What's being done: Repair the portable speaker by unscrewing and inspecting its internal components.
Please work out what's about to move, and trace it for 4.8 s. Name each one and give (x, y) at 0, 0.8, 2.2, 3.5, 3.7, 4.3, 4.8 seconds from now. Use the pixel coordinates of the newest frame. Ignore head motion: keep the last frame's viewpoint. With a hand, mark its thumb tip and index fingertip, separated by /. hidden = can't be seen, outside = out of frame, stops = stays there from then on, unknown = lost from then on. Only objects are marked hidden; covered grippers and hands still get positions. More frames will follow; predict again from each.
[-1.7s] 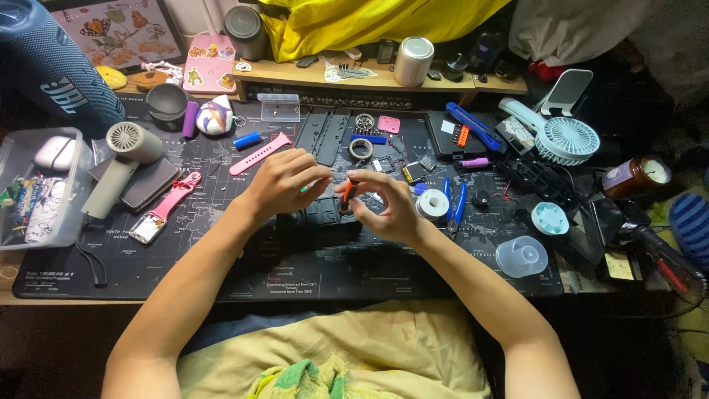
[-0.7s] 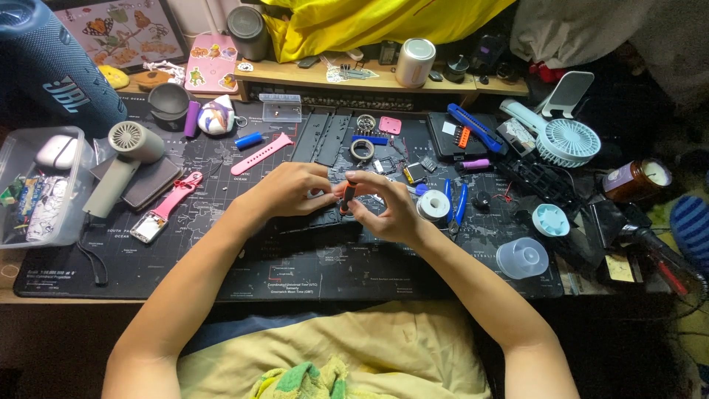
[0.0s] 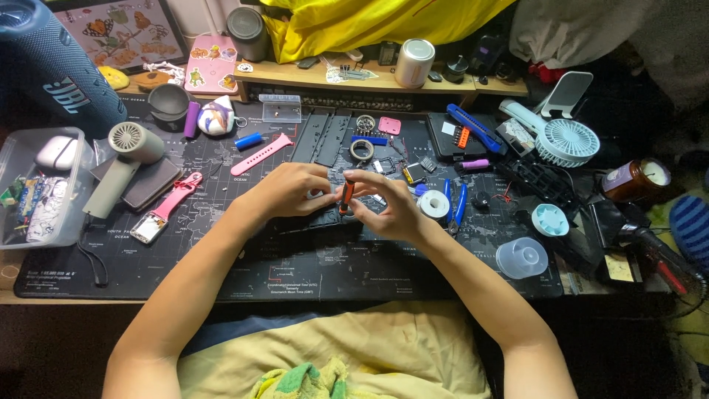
orange and black precision screwdriver: (347, 194) (344, 196) (340, 192) (339, 195) (350, 191) (389, 142) (397, 135)
left hand: (336, 197)/(326, 200) (336, 197)/(319, 201) (337, 238)/(332, 203) (334, 241)/(352, 196) (332, 244)/(353, 195) (312, 130)/(312, 127) (331, 124)/(331, 122)
right hand: (347, 205)/(344, 170) (349, 204)/(343, 173) (347, 205)/(340, 169) (342, 207)/(339, 172) (348, 205)/(355, 171) (377, 155)/(415, 115) (386, 148)/(426, 112)

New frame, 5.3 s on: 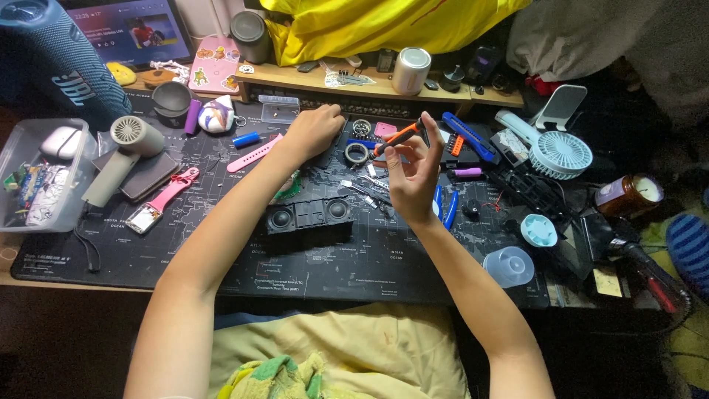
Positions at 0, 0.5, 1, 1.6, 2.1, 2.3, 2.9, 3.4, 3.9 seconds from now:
orange and black precision screwdriver: (399, 137) (401, 137) (389, 149) (385, 158) stops
left hand: (334, 126)/(334, 127) (323, 124)/(324, 126) (342, 182)/(344, 180) (347, 189)/(352, 173) stops
right hand: (387, 148)/(425, 115) (389, 149)/(431, 116) (379, 163)/(419, 125) (374, 173)/(414, 137) (371, 171)/(412, 134) stops

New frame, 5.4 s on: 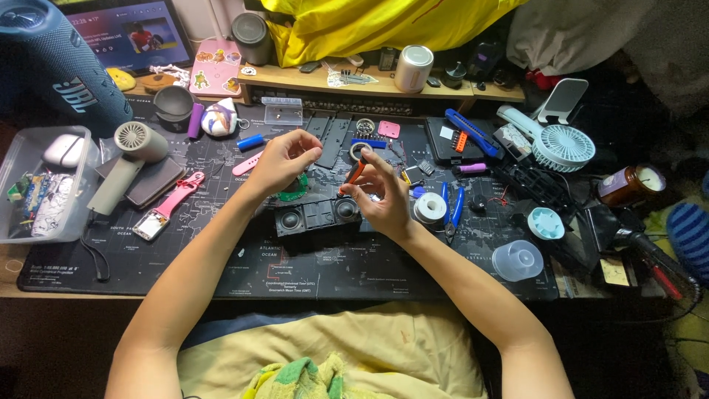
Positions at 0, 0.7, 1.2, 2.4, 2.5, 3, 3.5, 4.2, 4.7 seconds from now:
orange and black precision screwdriver: (354, 174) (351, 175) (348, 175) (337, 175) (340, 176) (341, 175) (342, 172) (358, 165) (359, 166)
left hand: (320, 153)/(322, 148) (322, 155)/(325, 152) (326, 163)/(328, 164) (327, 171)/(326, 173) (287, 125)/(293, 125) (127, 67)/(154, 85) (253, 92)/(246, 113) (331, 174)/(325, 170) (342, 170)/(330, 178)
right hand: (344, 188)/(366, 148) (341, 190)/(360, 150) (340, 189)/(353, 150) (334, 175)/(329, 154) (339, 173)/(333, 153) (346, 176)/(340, 154) (341, 174)/(340, 149) (351, 170)/(355, 151) (354, 182)/(361, 155)

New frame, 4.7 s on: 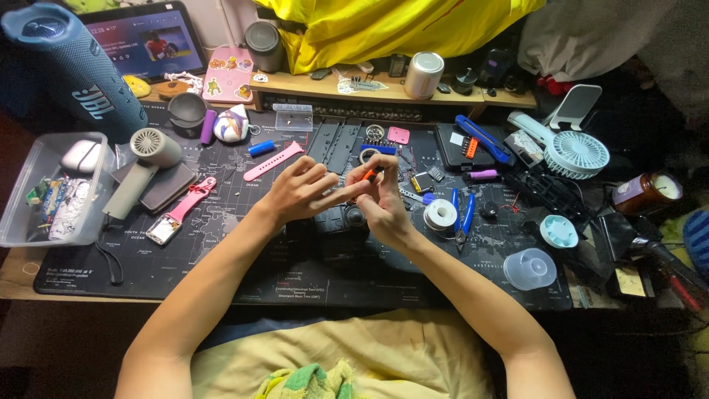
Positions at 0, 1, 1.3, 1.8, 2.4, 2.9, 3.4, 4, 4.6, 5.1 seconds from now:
orange and black precision screwdriver: (364, 178) (364, 176) (356, 185) (353, 185) (355, 183) (356, 182) (354, 184) (352, 187) stops
left hand: (347, 183)/(336, 191) (346, 182)/(339, 188) (318, 161)/(332, 147) (312, 147)/(318, 143) (337, 202)/(327, 203) (336, 208)/(330, 207) stops
right hand: (359, 194)/(367, 168) (357, 196)/(364, 169) (360, 187)/(354, 167) (355, 193)/(354, 156) (358, 193)/(356, 154) (354, 194)/(357, 152) (354, 195)/(352, 156) (355, 197)/(351, 162) (350, 198)/(348, 165) (351, 197)/(346, 166)

